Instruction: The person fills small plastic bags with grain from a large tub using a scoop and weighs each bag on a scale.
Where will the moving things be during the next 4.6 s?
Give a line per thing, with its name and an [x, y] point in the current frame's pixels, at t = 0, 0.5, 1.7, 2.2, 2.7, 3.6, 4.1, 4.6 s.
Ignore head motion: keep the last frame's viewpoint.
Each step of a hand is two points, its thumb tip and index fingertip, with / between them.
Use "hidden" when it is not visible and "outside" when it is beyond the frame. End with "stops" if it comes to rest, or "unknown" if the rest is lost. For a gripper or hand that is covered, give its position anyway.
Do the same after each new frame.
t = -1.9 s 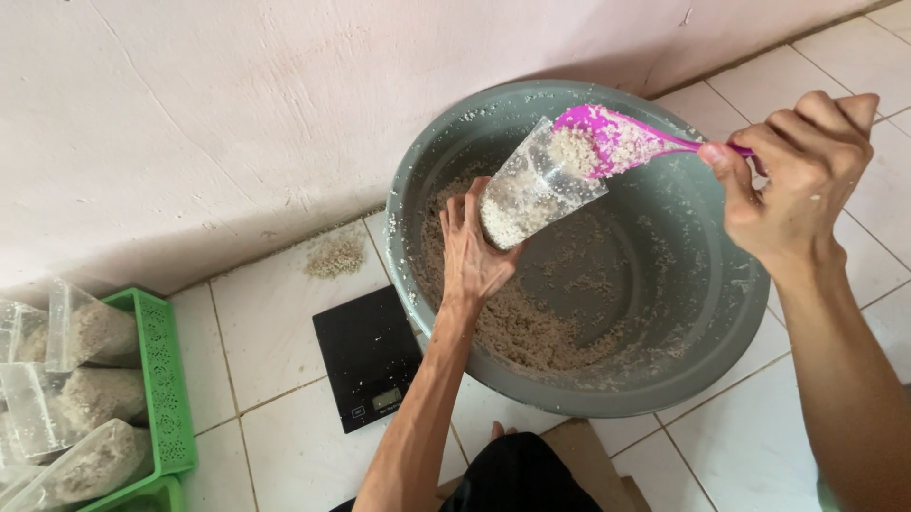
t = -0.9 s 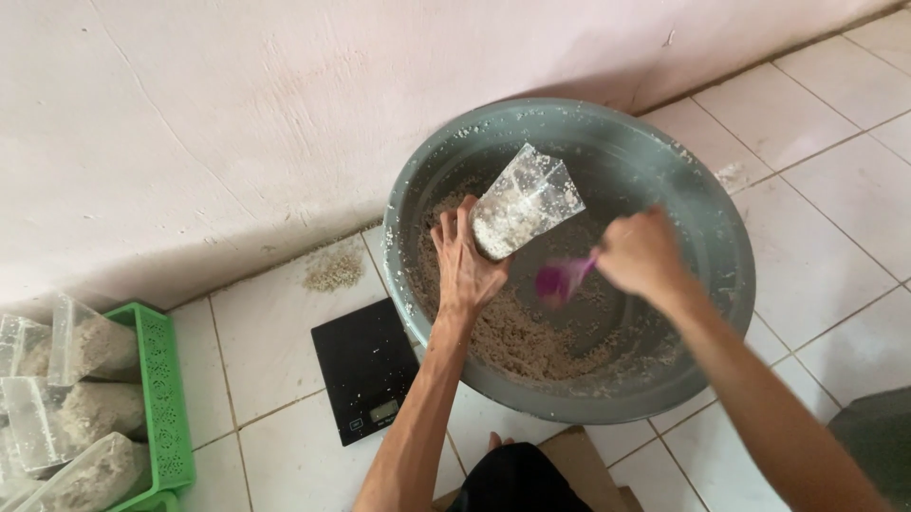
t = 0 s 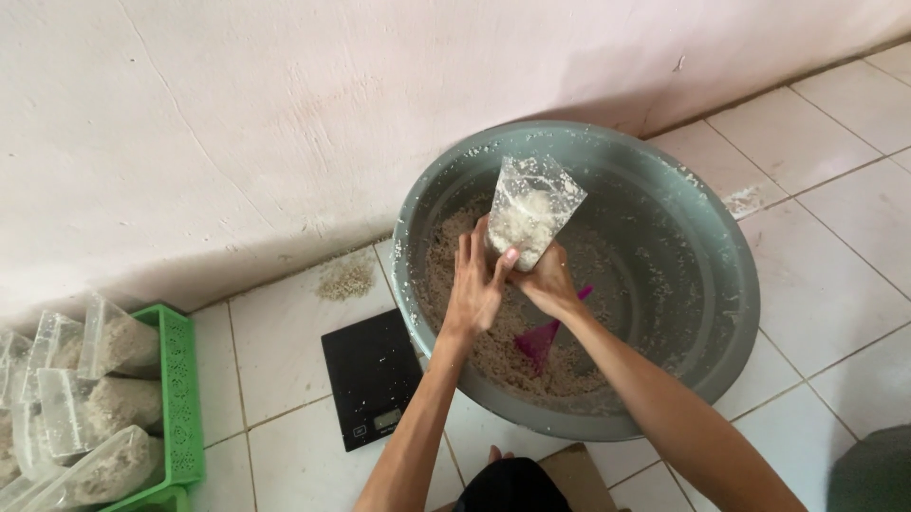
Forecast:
clear plastic bag of grain: [530, 213] [516, 231] [599, 180] [574, 210] [562, 227] [543, 236] [554, 231] [508, 210]
left hand: [516, 246]/[491, 218] [469, 202]/[491, 195] [515, 248]/[495, 233] [514, 252]/[501, 252] [517, 254]/[504, 255] [517, 269]/[506, 263] [515, 270]/[505, 261] [520, 265]/[457, 214]
right hand: [490, 270]/[511, 233] [502, 285]/[510, 234] [563, 219]/[594, 188] [550, 240]/[571, 228] [540, 263]/[575, 231] [524, 265]/[553, 232] [546, 258]/[569, 236] [501, 256]/[511, 224]

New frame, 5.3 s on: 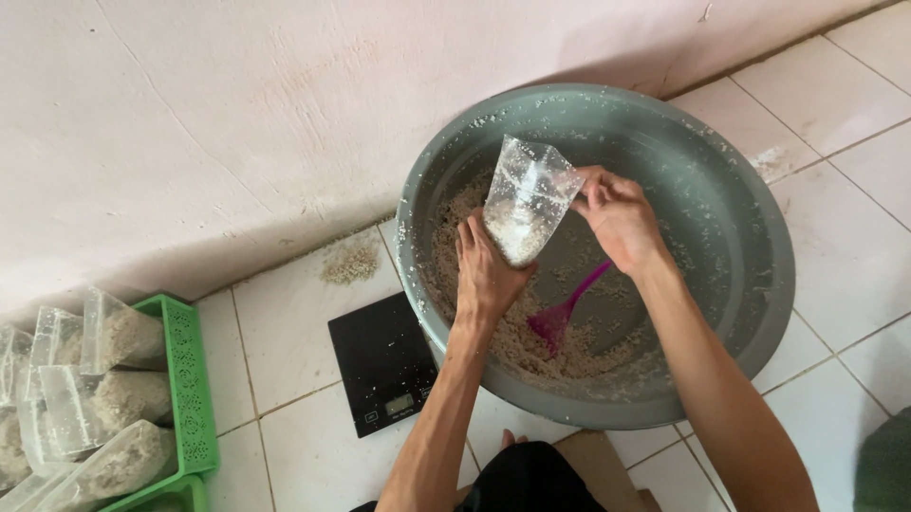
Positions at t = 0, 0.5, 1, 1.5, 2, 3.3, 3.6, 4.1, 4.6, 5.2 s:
left hand: [534, 266]/[482, 208] [536, 270]/[489, 212] [543, 272]/[495, 215] [545, 273]/[496, 215] [551, 268]/[488, 218] [560, 267]/[512, 207] [554, 265]/[508, 205] [545, 265]/[501, 209] [537, 264]/[497, 207] [533, 262]/[496, 206]
right hand: [590, 188]/[592, 202] [593, 184]/[597, 196] [593, 182]/[594, 198] [591, 179]/[587, 201] [532, 240]/[533, 204] [577, 188]/[601, 201] [570, 192]/[600, 204] [551, 203]/[569, 192] [548, 205]/[587, 214] [540, 205]/[582, 214]

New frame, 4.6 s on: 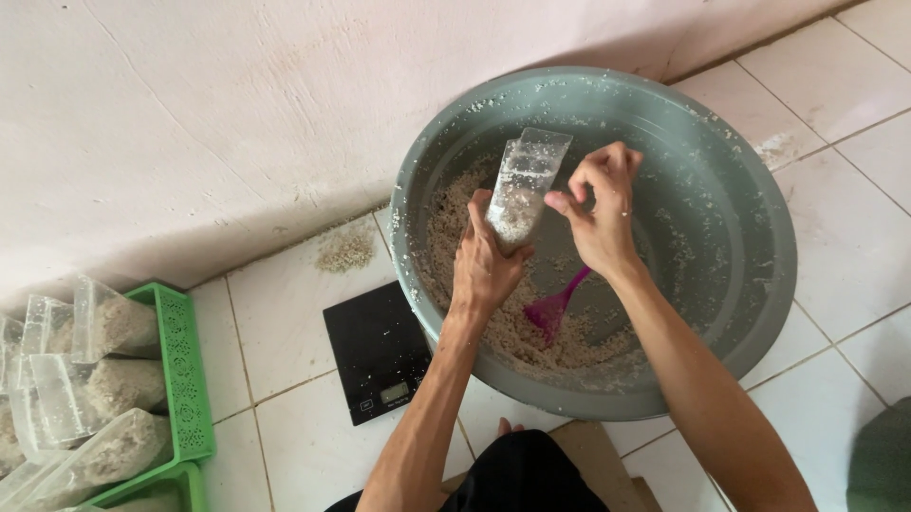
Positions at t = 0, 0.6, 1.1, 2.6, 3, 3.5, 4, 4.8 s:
clear plastic bag of grain: [524, 188] [527, 191] [525, 191] [533, 192] [538, 195] stops
left hand: [533, 252]/[493, 194] [528, 251]/[491, 193] [526, 252]/[490, 194] [538, 254]/[503, 190] [536, 256]/[508, 188] [531, 255]/[513, 189] [534, 246]/[517, 189] [557, 265]/[513, 193]
right hand: [545, 192]/[584, 202] [536, 192]/[579, 201] [528, 205]/[572, 199] [580, 199]/[594, 201] [582, 197]/[597, 203] [574, 200]/[582, 214] [503, 215]/[574, 151] [533, 227]/[552, 143]

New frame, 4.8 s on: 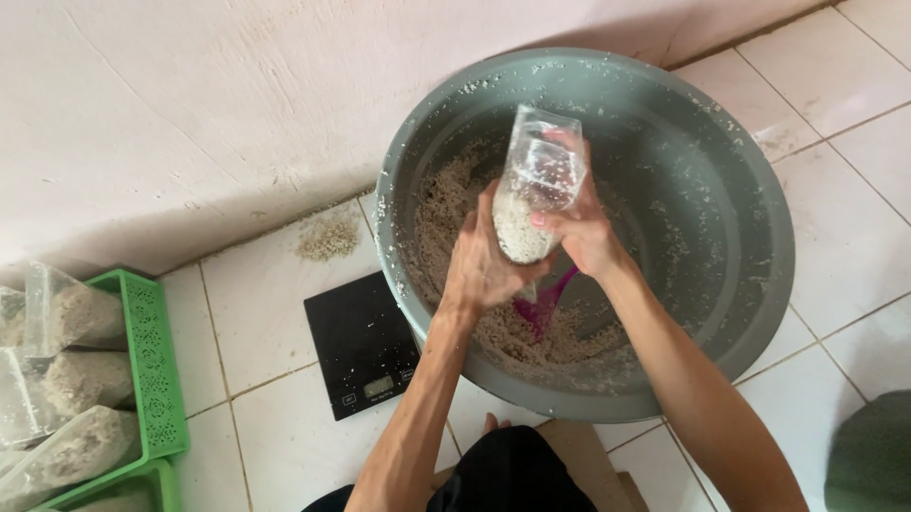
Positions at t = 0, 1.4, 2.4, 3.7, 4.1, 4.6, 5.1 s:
clear plastic bag of grain: [538, 186] [520, 188] [521, 192] [527, 193] [433, 186] [300, 303] [338, 347]
left hand: [551, 262]/[507, 184] [511, 263]/[472, 198] [501, 261]/[471, 201] [507, 262]/[471, 202] [505, 243]/[405, 192] [365, 329]/[274, 320] [349, 381]/[307, 359]
right hand: [528, 222]/[551, 133] [537, 199]/[584, 201] [541, 210]/[572, 206] [573, 185]/[609, 123] [564, 178]/[609, 131] [361, 389]/[363, 309] [355, 393]/[347, 335]

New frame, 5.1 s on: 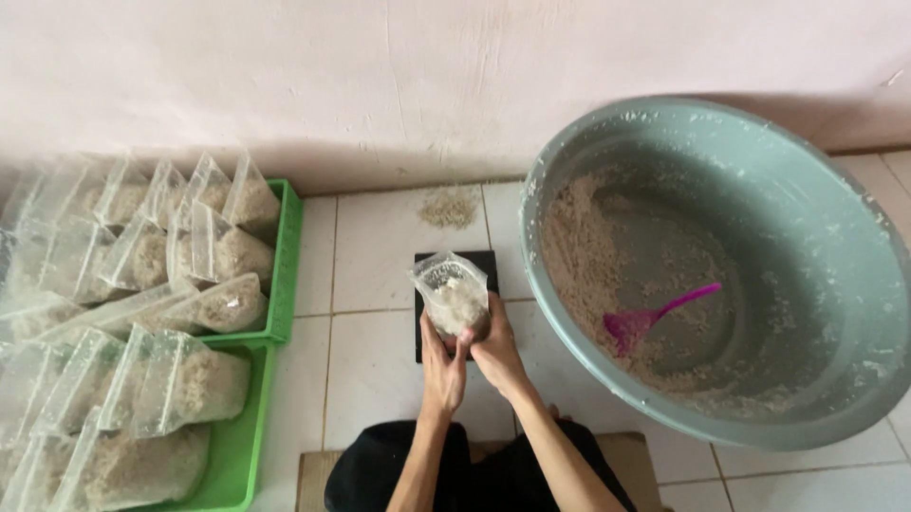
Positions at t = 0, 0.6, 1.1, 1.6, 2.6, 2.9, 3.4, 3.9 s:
clear plastic bag of grain: [454, 296] [489, 304] [487, 305] [483, 306] [480, 314] [478, 327] [480, 314] [479, 315]
left hand: [472, 320]/[432, 295] [422, 346]/[414, 324] [425, 360]/[418, 320] [422, 369]/[419, 325] [445, 340]/[447, 317] [445, 343]/[448, 317] [442, 344]/[445, 317] [439, 349]/[444, 318]
right hand: [458, 339]/[466, 288] [474, 325]/[493, 299] [474, 328]/[491, 303] [470, 329]/[487, 302] [472, 351]/[487, 304] [473, 349]/[477, 304] [479, 347]/[491, 305] [487, 349]/[500, 303]

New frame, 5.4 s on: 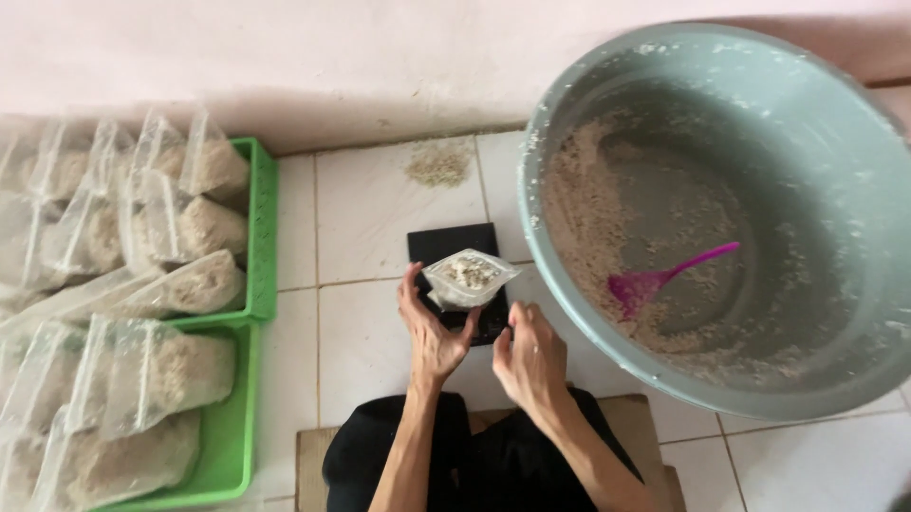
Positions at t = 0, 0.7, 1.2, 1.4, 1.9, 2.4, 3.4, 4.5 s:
pink plastic scoop: [652, 284] [651, 289] [667, 258] [650, 264] [672, 266] [692, 255] [518, 246] [491, 259]
left hand: [479, 310]/[411, 264] [516, 288]/[457, 296] [512, 301]/[422, 259] [515, 306]/[425, 258] [513, 309]/[431, 257] [507, 306]/[438, 258] [513, 301]/[448, 248] [515, 315]/[444, 248]
right hand: [505, 332]/[513, 328] [687, 286]/[689, 282] [688, 264]/[698, 267] [675, 264]/[679, 265] [706, 260]/[710, 282] [737, 256]/[731, 268] [558, 238]/[585, 248] [530, 265]/[542, 246]

